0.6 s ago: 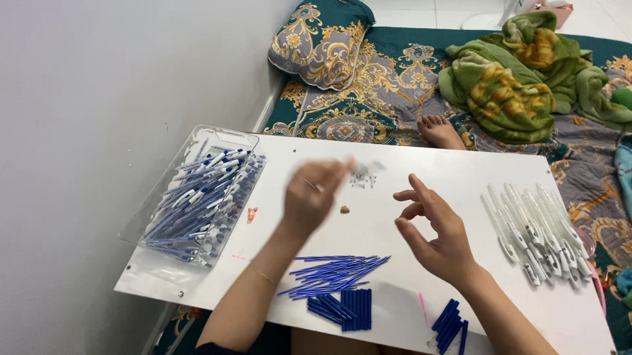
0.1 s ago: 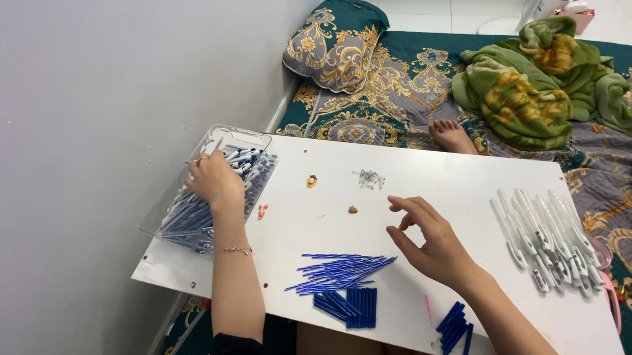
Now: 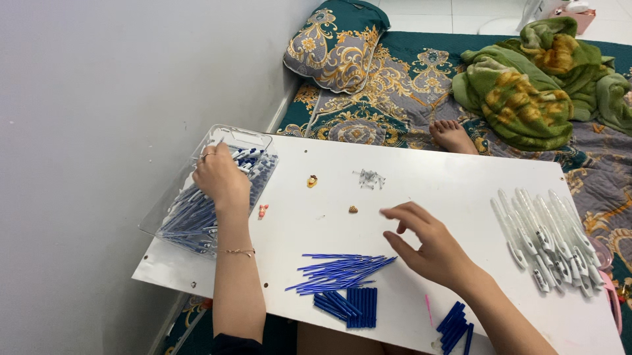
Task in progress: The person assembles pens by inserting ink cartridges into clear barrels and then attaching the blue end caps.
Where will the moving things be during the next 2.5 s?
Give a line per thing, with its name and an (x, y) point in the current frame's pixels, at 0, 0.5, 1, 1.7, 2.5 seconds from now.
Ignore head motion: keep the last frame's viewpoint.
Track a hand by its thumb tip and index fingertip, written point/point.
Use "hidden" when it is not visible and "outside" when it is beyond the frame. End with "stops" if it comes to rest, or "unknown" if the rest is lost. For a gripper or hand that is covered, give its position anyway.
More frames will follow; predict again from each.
thin blue ink cartridge: hidden (339, 253) (355, 239) (442, 171) (432, 185)
small metal spring: hidden hidden hidden (391, 196) (405, 204)
left hand: (235, 175)/(225, 151) (347, 197)/(361, 190) (364, 184)/(362, 187) (390, 194)/(396, 190) (405, 214)/(409, 210)
right hand: (390, 236)/(380, 210) (369, 267)/(369, 265) (388, 250)/(386, 245) (420, 196)/(415, 193) (409, 208)/(406, 204)

